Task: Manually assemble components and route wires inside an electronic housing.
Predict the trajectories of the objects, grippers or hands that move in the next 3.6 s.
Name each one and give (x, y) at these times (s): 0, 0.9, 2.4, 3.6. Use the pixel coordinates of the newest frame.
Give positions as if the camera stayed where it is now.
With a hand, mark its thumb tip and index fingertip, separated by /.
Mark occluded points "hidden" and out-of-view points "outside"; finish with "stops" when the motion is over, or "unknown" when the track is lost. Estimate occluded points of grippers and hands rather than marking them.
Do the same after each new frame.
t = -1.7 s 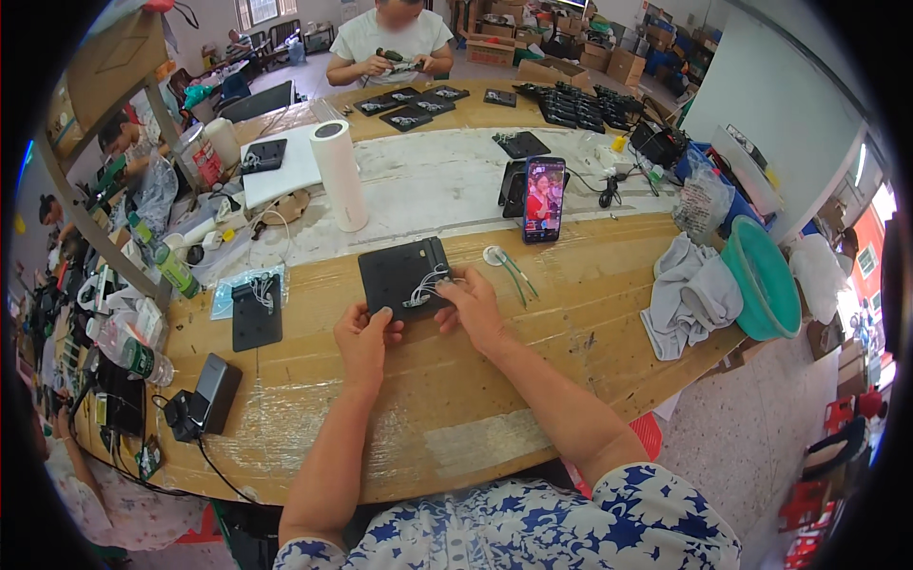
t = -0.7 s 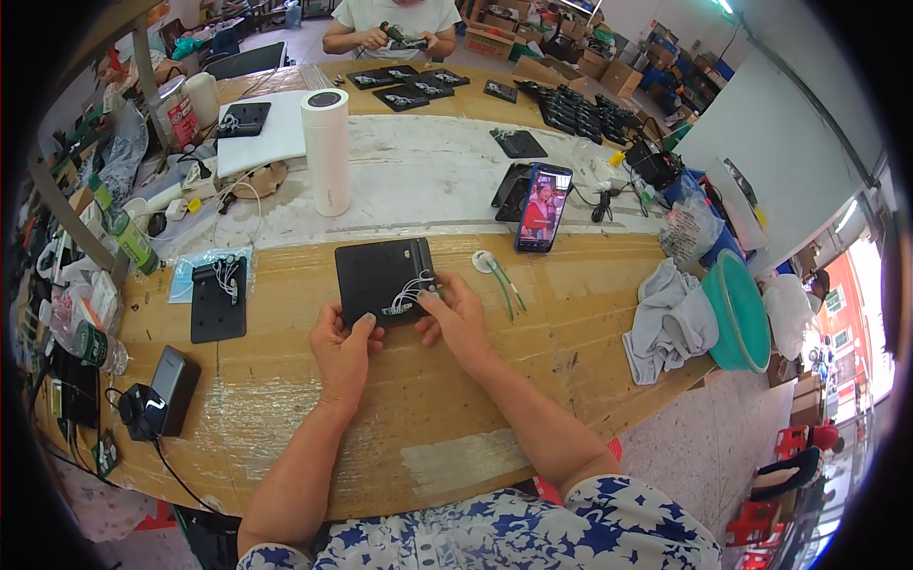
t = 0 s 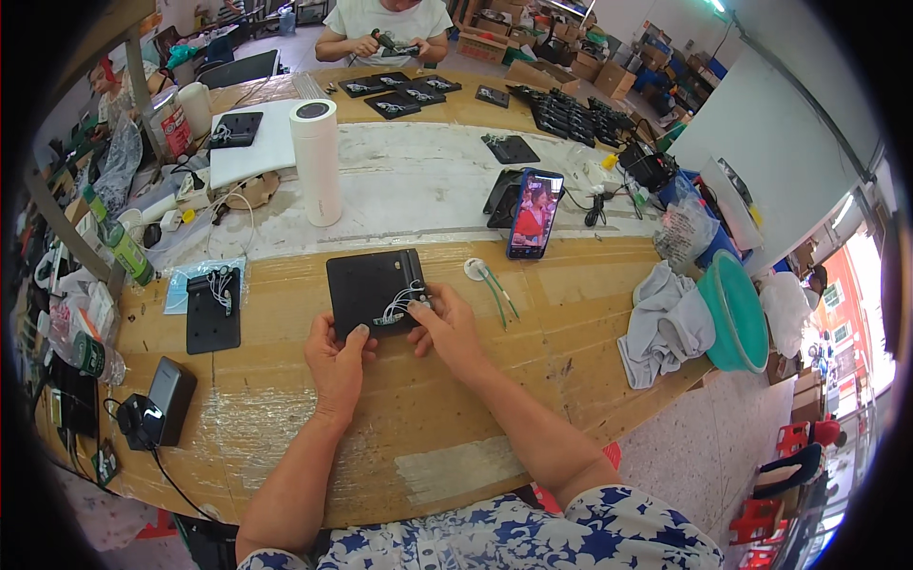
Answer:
left hand: (363, 326)/(353, 318) (363, 326)/(353, 316) (366, 324)/(355, 314) (356, 317)/(316, 287)

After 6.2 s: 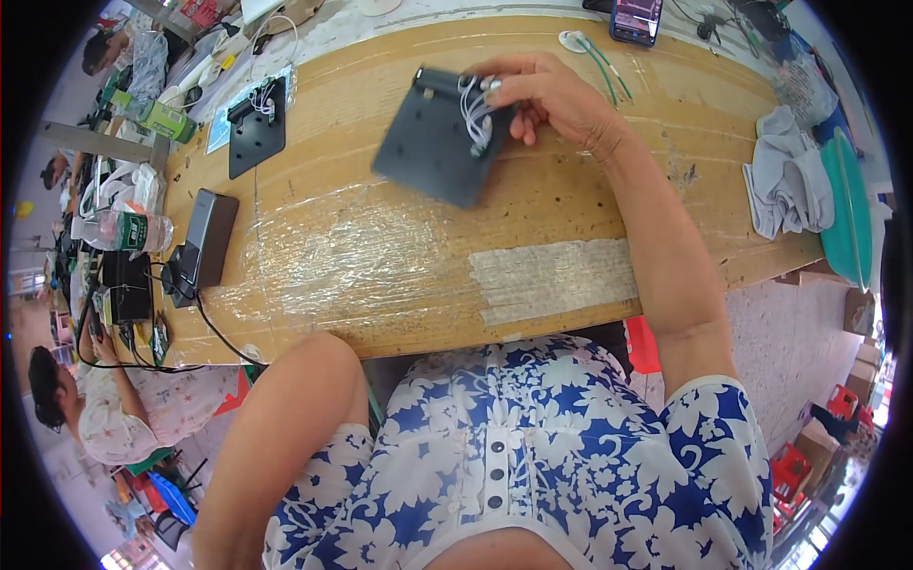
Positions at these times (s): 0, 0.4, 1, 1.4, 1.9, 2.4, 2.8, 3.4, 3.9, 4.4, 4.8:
black plastic housing with white wires: (442, 138) (480, 219) (480, 216) (467, 192) (473, 192) (465, 195) (467, 210) (458, 186) (456, 189) (444, 196) (450, 178)
right hand: (494, 98)/(472, 84) (495, 159)/(469, 151) (499, 154)/(478, 143) (491, 122)/(458, 115) (497, 126)/(470, 113) (501, 149)/(499, 139) (494, 150)/(488, 140) (508, 162)/(499, 144) (531, 208)/(536, 151) (505, 173)/(497, 147) (502, 138)/(502, 125)

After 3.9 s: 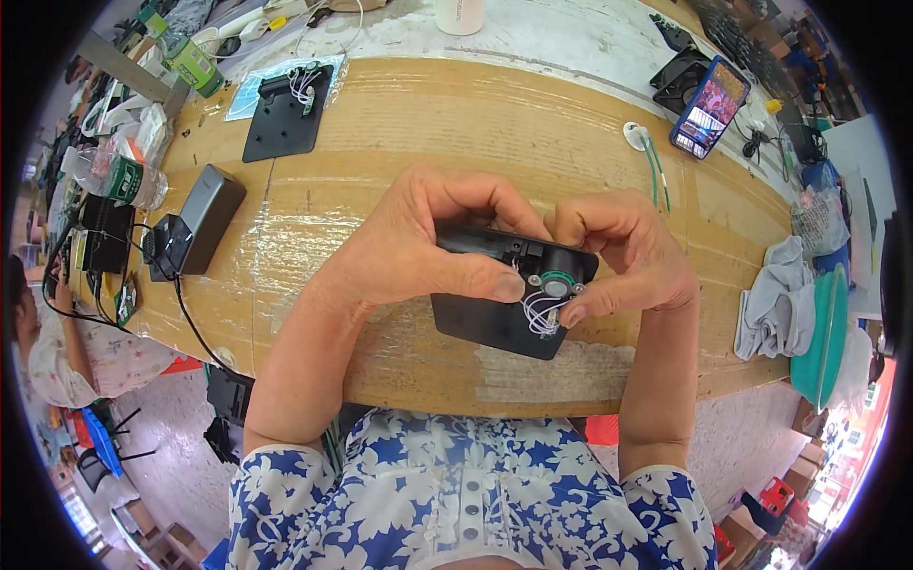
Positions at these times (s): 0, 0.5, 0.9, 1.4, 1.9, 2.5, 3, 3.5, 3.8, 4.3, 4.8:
black plastic housing with white wires: (506, 289) (488, 287) (495, 265) (481, 248) (474, 249) (450, 269) (445, 264) (462, 268) (455, 270) (498, 271) (474, 304)
left hand: (516, 296)/(530, 242) (498, 261)/(519, 217) (501, 214)/(504, 179) (486, 193)/(487, 169) (484, 196)/(485, 167) (484, 233)/(493, 197) (480, 237)/(487, 202) (497, 245)/(503, 204) (498, 244)/(499, 206) (524, 271)/(529, 203) (518, 275)/(522, 216)
right hand: (569, 327)/(588, 269) (555, 285)/(551, 250) (560, 244)/(561, 224) (553, 175)/(531, 165) (527, 216)/(521, 182) (516, 263)/(517, 228) (502, 275)/(508, 235) (514, 276)/(526, 235) (511, 278)/(521, 235) (535, 304)/(569, 248) (547, 269)/(546, 230)

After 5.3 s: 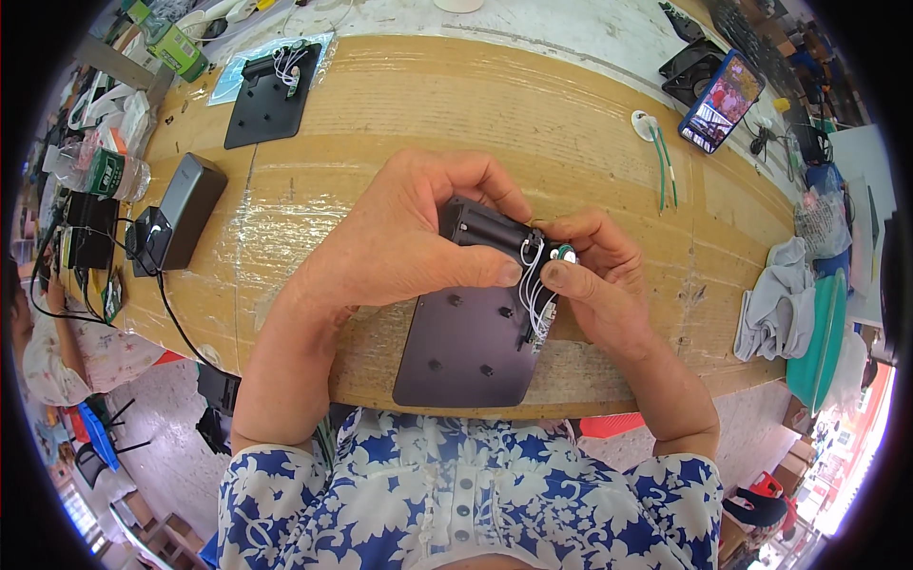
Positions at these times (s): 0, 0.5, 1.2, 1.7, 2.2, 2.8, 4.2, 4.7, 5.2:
black plastic housing with white wires: (475, 306) (476, 279) (520, 278) (492, 308) (498, 311) (493, 297) stops
left hand: (514, 279)/(517, 220) (517, 255)/(512, 217) (512, 308)/(520, 256) (517, 280)/(522, 222) (507, 233)/(515, 203) (510, 241)/(508, 217) (509, 233)/(503, 231) (506, 256)/(508, 219) (509, 251)/(510, 215)
right hand: (550, 271)/(548, 233) (537, 281)/(552, 229) (547, 315)/(582, 275) (564, 296)/(586, 216) (562, 271)/(548, 209) (549, 272)/(539, 214) (532, 277)/(524, 224) (545, 263)/(533, 211) (544, 263)/(535, 208)

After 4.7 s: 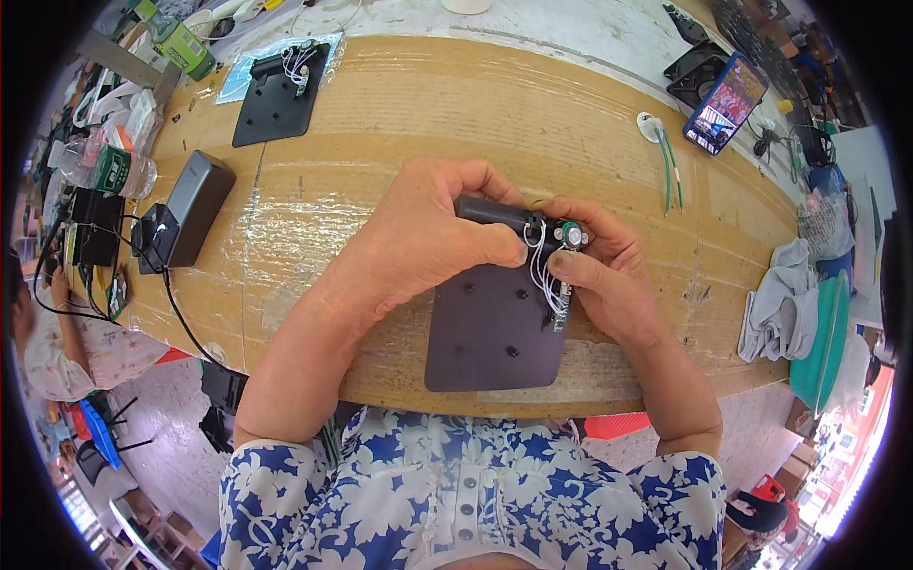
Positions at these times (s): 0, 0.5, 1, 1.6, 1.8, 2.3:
black plastic housing with white wires: (501, 296) (497, 295) (501, 267) (516, 270) (504, 272) (495, 278)
left hand: (515, 254)/(517, 219) (519, 250)/(519, 214) (530, 247)/(528, 218) (533, 286)/(548, 225) (533, 278)/(552, 213) (527, 243)/(534, 223)
right hand: (553, 262)/(542, 210) (553, 262)/(543, 208) (552, 274)/(572, 201) (556, 298)/(598, 230) (561, 283)/(587, 207) (565, 260)/(558, 197)

